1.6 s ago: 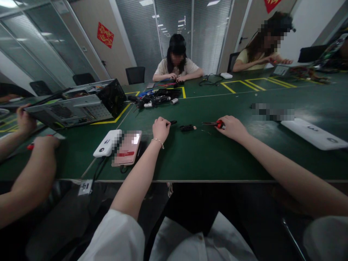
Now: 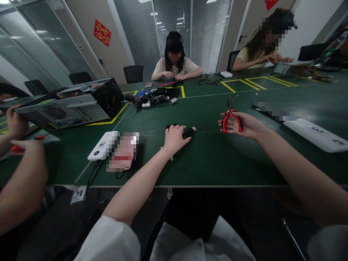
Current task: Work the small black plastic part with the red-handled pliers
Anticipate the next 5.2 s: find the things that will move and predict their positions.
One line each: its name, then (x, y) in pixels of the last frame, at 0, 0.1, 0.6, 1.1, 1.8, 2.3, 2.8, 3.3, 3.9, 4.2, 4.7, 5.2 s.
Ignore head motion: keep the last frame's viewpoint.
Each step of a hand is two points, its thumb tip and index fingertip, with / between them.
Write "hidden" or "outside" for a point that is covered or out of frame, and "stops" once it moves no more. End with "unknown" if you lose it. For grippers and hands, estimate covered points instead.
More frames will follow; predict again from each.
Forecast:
red-handled pliers: (231, 117) (232, 117) (230, 118) (229, 118) (229, 115) (213, 127) (208, 132) stops
left hand: (190, 137)/(186, 129) (191, 139)/(186, 130) (199, 144)/(188, 130) (191, 141)/(187, 129) (191, 140)/(189, 134) stops
right hand: (231, 113)/(222, 117) (231, 113)/(221, 117) (230, 115)/(221, 117) (228, 116)/(220, 118) (224, 118)/(220, 116) (214, 132)/(212, 126) (210, 135)/(211, 129) (211, 135)/(212, 130) (212, 134)/(212, 131) stops

